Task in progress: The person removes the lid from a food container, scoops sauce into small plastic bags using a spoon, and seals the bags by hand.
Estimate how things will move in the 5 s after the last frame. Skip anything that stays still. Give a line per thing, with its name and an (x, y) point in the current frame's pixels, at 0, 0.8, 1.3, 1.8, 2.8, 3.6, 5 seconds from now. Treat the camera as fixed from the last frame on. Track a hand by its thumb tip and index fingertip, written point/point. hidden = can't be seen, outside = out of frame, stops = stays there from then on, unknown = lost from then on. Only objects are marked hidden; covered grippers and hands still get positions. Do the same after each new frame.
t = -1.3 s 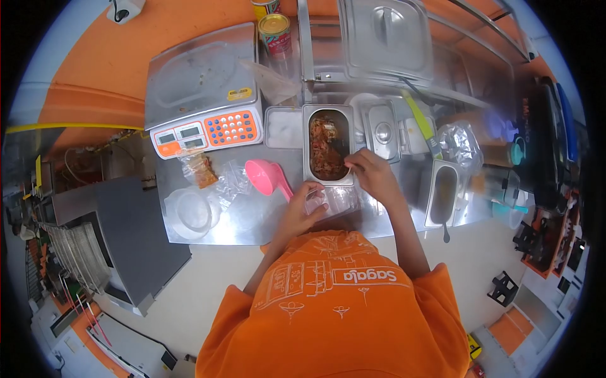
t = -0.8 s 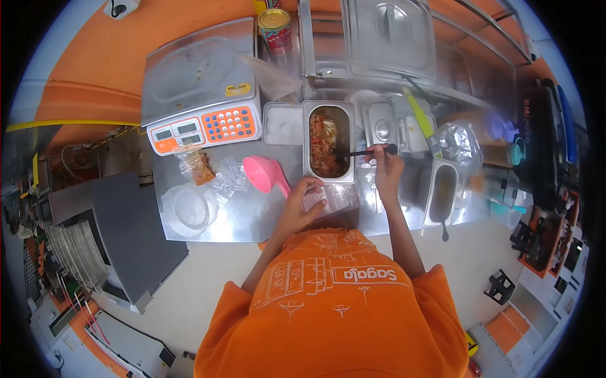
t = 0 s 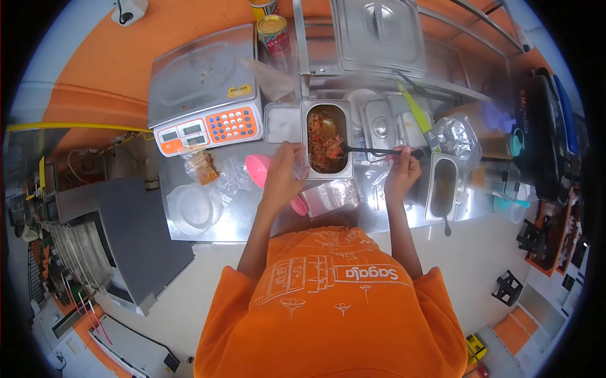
long black spoon: (379, 151) (382, 160) (370, 189) (373, 187) (391, 165) (384, 172) (379, 184)
small clear plastic bag: (299, 164) (329, 152) (329, 148) (328, 147) (334, 157) (335, 160) (331, 154)
left hand: (307, 170)/(302, 149) (327, 161)/(332, 138) (344, 162)/(338, 133) (345, 160)/(338, 127) (343, 165)/(346, 141) (343, 164)/(346, 140) (342, 165)/(337, 138)
right hand: (407, 148)/(395, 151) (407, 158)/(397, 159) (368, 220)/(379, 206) (380, 231)/(389, 211) (411, 158)/(407, 160) (393, 169)/(395, 167) (412, 210)/(403, 192)

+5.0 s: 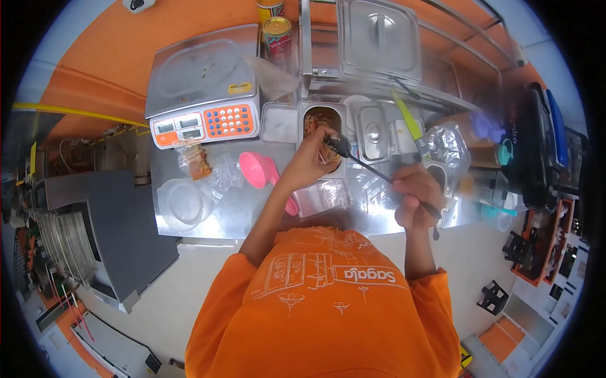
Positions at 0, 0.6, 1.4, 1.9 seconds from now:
long black spoon: (379, 174) (324, 171) (306, 207) (287, 245)
small clear plastic bag: (327, 153) (292, 158) (311, 230) (278, 281)
left hand: (337, 164)/(333, 138) (302, 168)/(297, 138) (287, 216)/(280, 208) (278, 277)/(277, 271)
right hand: (408, 200)/(399, 185) (343, 190)/(336, 171) (331, 239)/(328, 230) (288, 277)/(289, 276)

